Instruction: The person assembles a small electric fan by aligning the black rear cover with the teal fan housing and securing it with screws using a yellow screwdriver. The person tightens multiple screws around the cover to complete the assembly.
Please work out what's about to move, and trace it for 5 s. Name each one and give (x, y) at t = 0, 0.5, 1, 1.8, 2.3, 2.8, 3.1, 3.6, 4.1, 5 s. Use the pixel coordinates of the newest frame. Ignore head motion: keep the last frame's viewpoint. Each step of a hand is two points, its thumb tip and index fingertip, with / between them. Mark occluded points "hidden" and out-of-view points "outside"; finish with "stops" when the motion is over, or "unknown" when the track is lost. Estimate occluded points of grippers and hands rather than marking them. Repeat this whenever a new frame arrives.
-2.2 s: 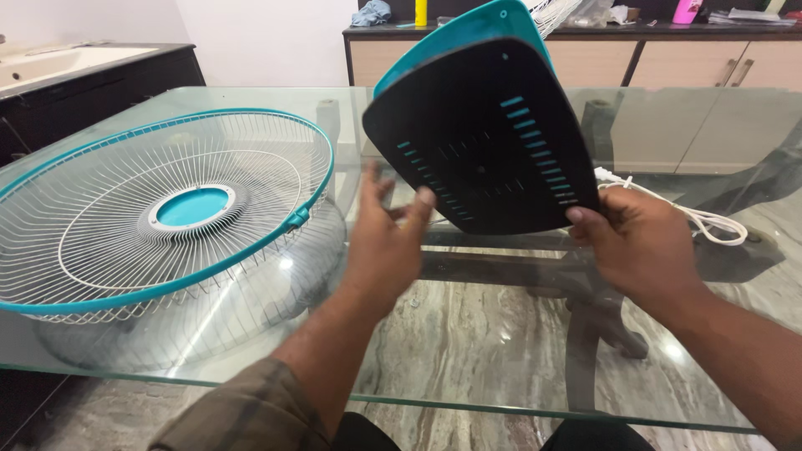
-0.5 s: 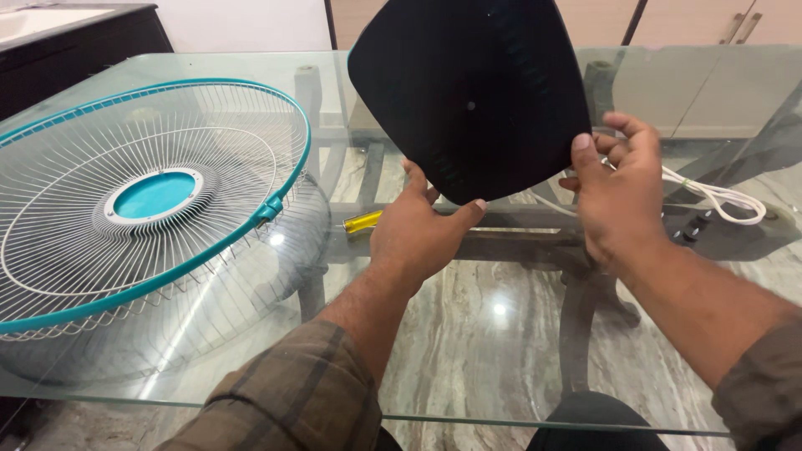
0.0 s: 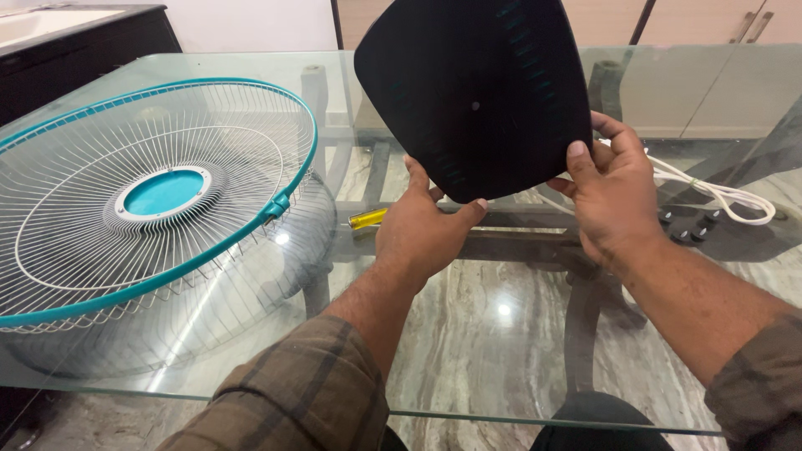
left hand: (482, 207)/(399, 150) (482, 211)/(411, 152) (431, 70)/(371, 18) outside (437, 45)/outside (415, 103)/(404, 87) (427, 116)/(412, 86) (437, 158)/(417, 126) (435, 166)/(386, 121) (659, 241)/(651, 226)
right hand: (572, 141)/(579, 117) (553, 154)/(559, 133) (556, 157)/(564, 139) (559, 158)/(580, 135) (556, 58)/(566, 76) (547, 103)/(553, 83) (551, 116)/(567, 81) (553, 149)/(571, 117) (548, 184)/(616, 122) (748, 237)/(762, 227)

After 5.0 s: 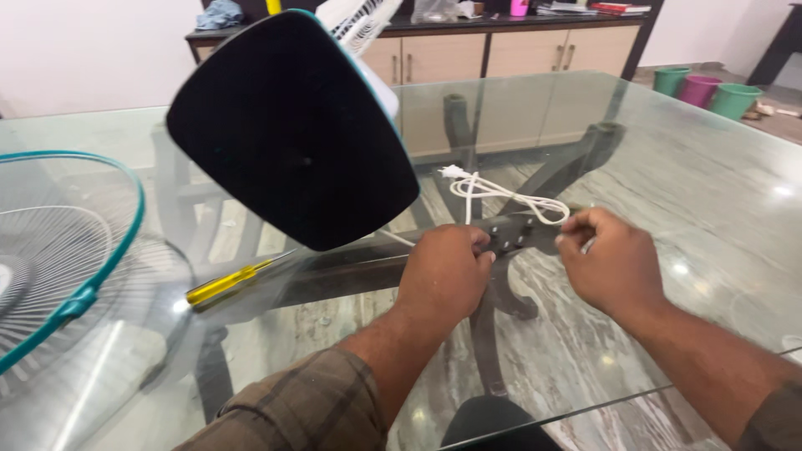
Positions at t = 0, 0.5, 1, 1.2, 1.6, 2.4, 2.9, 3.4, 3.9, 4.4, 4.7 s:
yellow screwdriver: (241, 276) (241, 276) (241, 276) (241, 276) (241, 276) (241, 276) (268, 263) (270, 263) (272, 265) (291, 278) (291, 279)
screw with black rubber foot: (486, 252) (521, 249) (459, 265) (411, 268) (289, 279) (295, 279) (316, 253) stops
left hand: (492, 254)/(486, 241) (518, 247)/(516, 246) (458, 255)/(456, 257) (411, 254)/(409, 258) (296, 268)/(300, 268) (296, 269)/(302, 263) (270, 278)/(255, 257) (276, 285)/(263, 262) (276, 294)/(266, 268) (294, 284)/(282, 287) (298, 283)/(288, 284)
right hand: (559, 237)/(567, 227) (553, 247)/(557, 242) (546, 257)/(550, 249) (505, 265)/(513, 255) (334, 290)/(333, 254) (317, 284)/(323, 278) (329, 260)/(341, 250) (326, 258)/(345, 260) (325, 255)/(346, 258) (328, 255)/(342, 256) (332, 254)/(343, 257)

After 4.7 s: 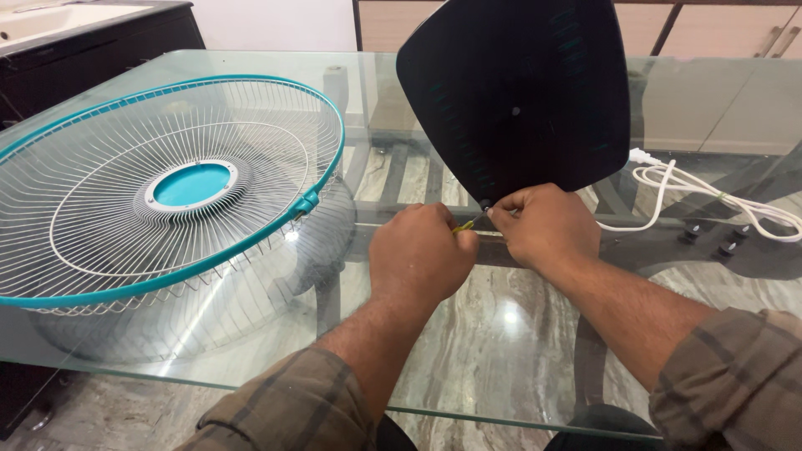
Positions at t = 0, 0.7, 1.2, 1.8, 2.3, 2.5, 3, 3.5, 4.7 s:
yellow screwdriver: (461, 228) (472, 228) (473, 226) (467, 237) (470, 236) (465, 240) (477, 245) (479, 242) (512, 243)
left hand: (466, 234)/(450, 233) (476, 244)/(465, 233) (469, 247)/(458, 226) (483, 248)/(465, 229) (479, 204)/(469, 198) (479, 177)/(465, 184) (476, 181)/(463, 186) (485, 188)/(458, 185) (482, 209)/(457, 181)
right hand: (493, 214)/(498, 220) (497, 218)/(500, 220) (483, 238)/(465, 252) (478, 222)/(473, 236) (482, 212)/(477, 232) (483, 215)/(475, 234) (481, 212)/(476, 237) (482, 214)/(480, 236) (512, 229)/(507, 238)

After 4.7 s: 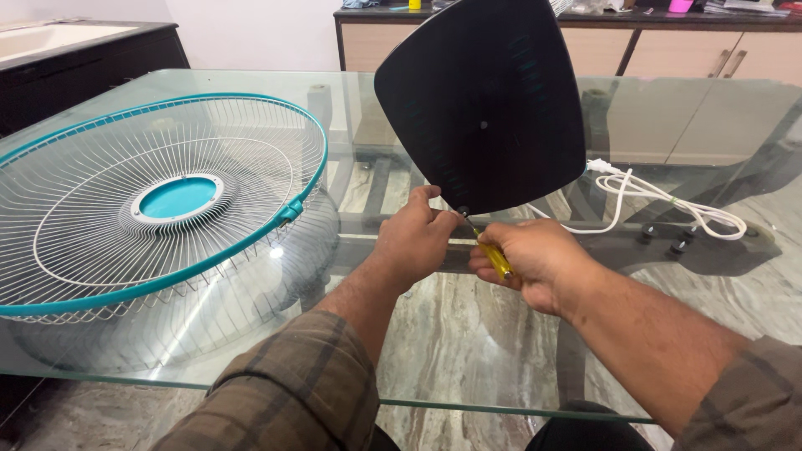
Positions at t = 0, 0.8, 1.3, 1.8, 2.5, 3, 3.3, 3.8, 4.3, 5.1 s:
yellow screwdriver: (489, 249) (488, 251) (487, 251) (487, 251) (482, 252) (482, 257) (486, 253) (472, 235) (466, 232) (476, 251)
right hand: (483, 234)/(479, 243) (483, 233)/(476, 245) (483, 232)/(475, 243) (482, 231)/(475, 242) (478, 230)/(470, 244) (466, 238)/(462, 247) (476, 233)/(470, 243) (472, 241)/(467, 248) (464, 239)/(467, 240) (468, 229)/(463, 237)

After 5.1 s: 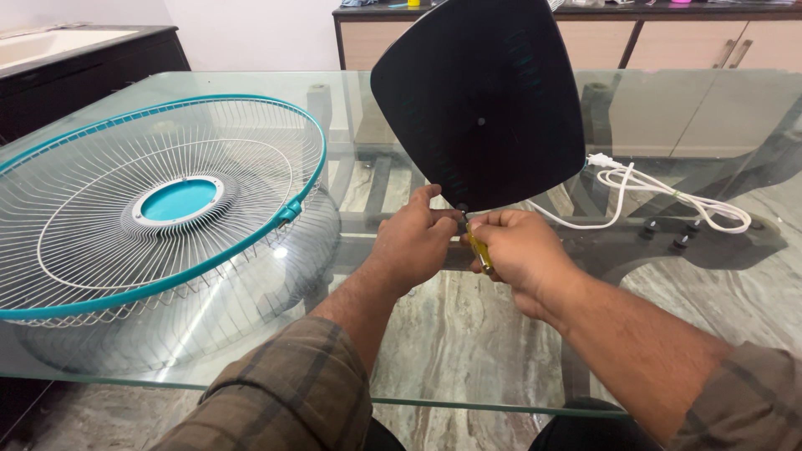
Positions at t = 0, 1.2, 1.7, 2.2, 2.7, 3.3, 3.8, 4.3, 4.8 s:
yellow screwdriver: (479, 248) (471, 247) (468, 256) (474, 263) (473, 259) (469, 265) (467, 257) (469, 263) (471, 263)
left hand: (445, 221)/(432, 187) (499, 268)/(459, 238) (476, 284)/(461, 250) (473, 283)/(473, 258) (488, 283)/(481, 248) (465, 284)/(470, 266) (484, 273)/(467, 250) (484, 280)/(475, 260) (490, 281)/(475, 256)
right hand: (471, 226)/(466, 233) (473, 231)/(481, 225) (468, 232)/(477, 233) (461, 229)/(468, 232) (462, 229)/(471, 236) (459, 232)/(468, 238) (463, 229)/(472, 237) (454, 240)/(463, 242) (465, 238)/(469, 235)

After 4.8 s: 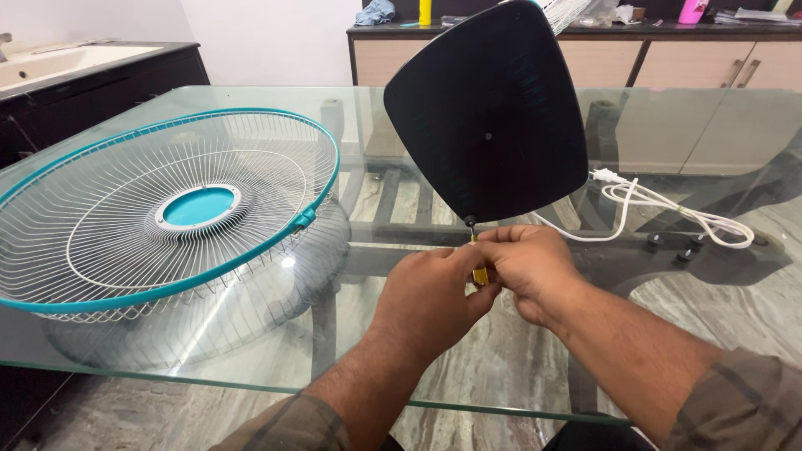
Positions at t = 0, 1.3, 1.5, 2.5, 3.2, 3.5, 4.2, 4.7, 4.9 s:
left hand: (497, 287)/(482, 262) (505, 296)/(481, 269) (495, 289)/(482, 265) (487, 296)/(484, 262) (489, 294)/(485, 263) (479, 293)/(480, 267) (482, 296)/(486, 259) (477, 289)/(481, 265) (479, 290)/(485, 266)

